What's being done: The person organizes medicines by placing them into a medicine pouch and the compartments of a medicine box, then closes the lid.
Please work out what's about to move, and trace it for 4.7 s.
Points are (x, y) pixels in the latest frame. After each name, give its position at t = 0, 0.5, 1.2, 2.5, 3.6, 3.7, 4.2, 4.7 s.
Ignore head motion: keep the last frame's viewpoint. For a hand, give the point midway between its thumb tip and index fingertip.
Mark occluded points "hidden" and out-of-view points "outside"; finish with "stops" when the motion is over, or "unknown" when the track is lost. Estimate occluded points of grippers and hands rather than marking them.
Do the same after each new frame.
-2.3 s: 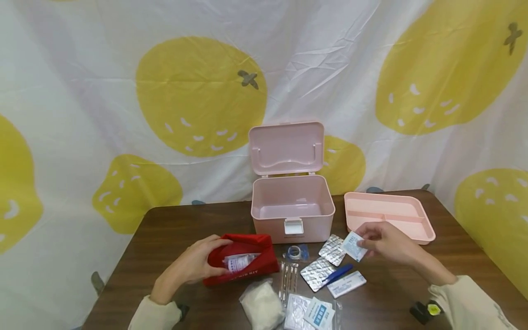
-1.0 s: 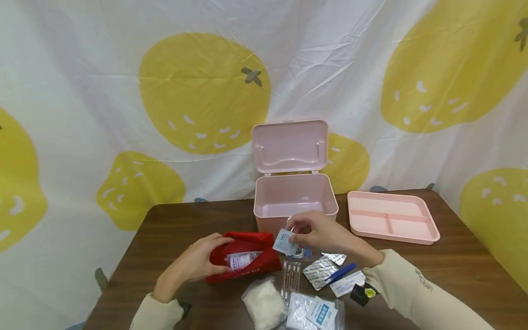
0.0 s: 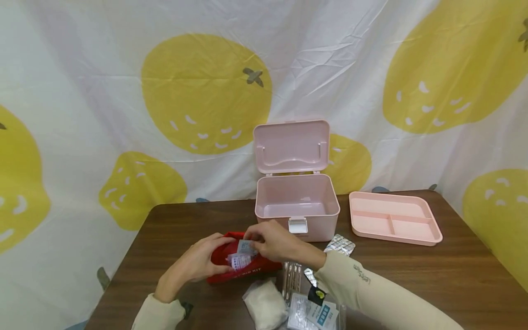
right hand: (252, 239) (252, 242) (252, 244) (287, 248) (319, 290) (318, 293) (319, 300) (320, 299)

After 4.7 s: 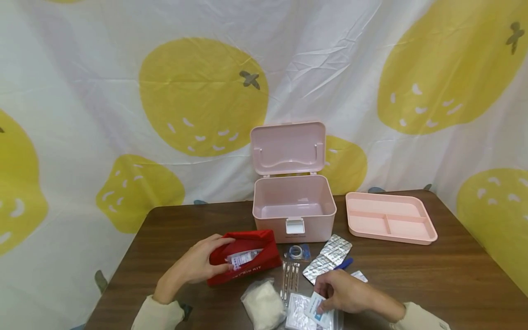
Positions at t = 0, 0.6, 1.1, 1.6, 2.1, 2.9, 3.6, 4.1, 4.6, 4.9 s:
white and blue alcohol wipe packet: (318, 310) (318, 295) (304, 273) (275, 253) (249, 244) (238, 259) hidden hidden hidden hidden
right hand: (317, 298) (310, 282) (299, 261) (275, 242) (248, 235) (241, 251) (242, 260) stops

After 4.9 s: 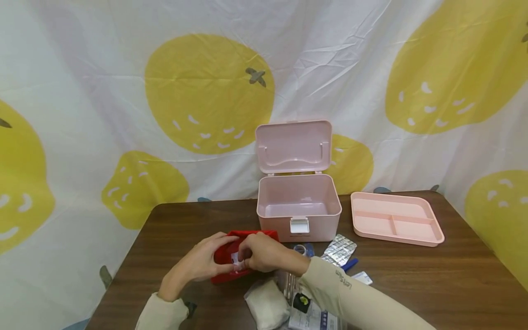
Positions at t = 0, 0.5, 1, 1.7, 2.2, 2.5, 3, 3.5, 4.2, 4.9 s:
flat white dressing pack with purple stripe: (315, 316) (315, 316) (315, 316) (315, 316) (316, 313) (316, 313) (317, 313) (317, 310) (318, 299) (294, 258)
right hand: (246, 259) (257, 248) (293, 263) (313, 290) (313, 298) (314, 301) (316, 301) (312, 295) (315, 283) (296, 246)

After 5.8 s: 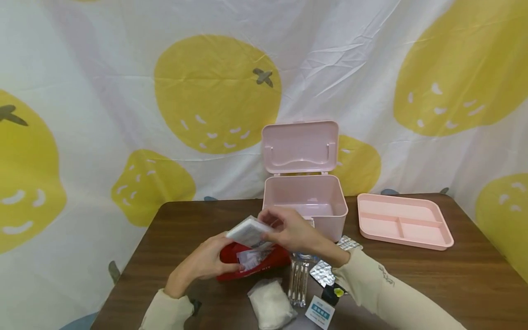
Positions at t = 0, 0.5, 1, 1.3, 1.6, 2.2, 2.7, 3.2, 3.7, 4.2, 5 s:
flat white dressing pack with purple stripe: (252, 233) (248, 247) (244, 254) (242, 259) (241, 261) (238, 262) (247, 258) stops
right hand: (263, 228) (257, 239) (253, 244) (251, 253) (249, 252) (247, 251) (253, 240) (292, 254) (315, 286) (317, 299) (316, 302)

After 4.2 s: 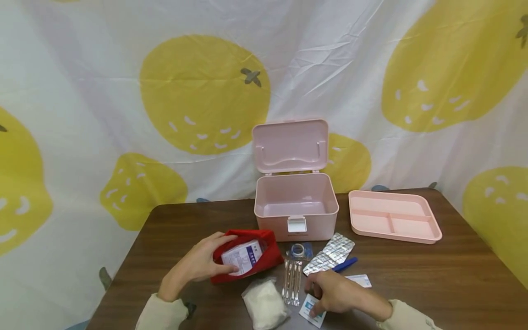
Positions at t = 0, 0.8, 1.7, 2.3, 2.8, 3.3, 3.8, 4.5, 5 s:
white and blue alcohol wipe packet: (314, 311) (312, 311) (313, 312) (312, 310) (308, 297) (294, 266) (266, 244) (246, 250) (244, 256)
right hand: (310, 297) (309, 300) (311, 299) (310, 292) (306, 280) (294, 252) (266, 233) (245, 238) (245, 244)

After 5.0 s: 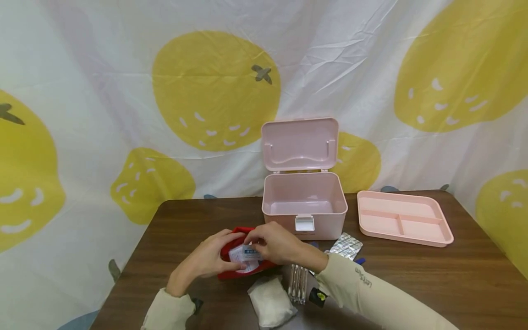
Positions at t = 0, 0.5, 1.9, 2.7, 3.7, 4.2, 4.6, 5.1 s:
white wrapped adhesive bandage strip: (365, 284) (365, 284) (365, 284) (365, 281) (366, 283) (362, 281) (340, 264) (299, 243)
right hand: (252, 241) (253, 244) (339, 258) (355, 276) (360, 279) (355, 276) (335, 258) (299, 239)

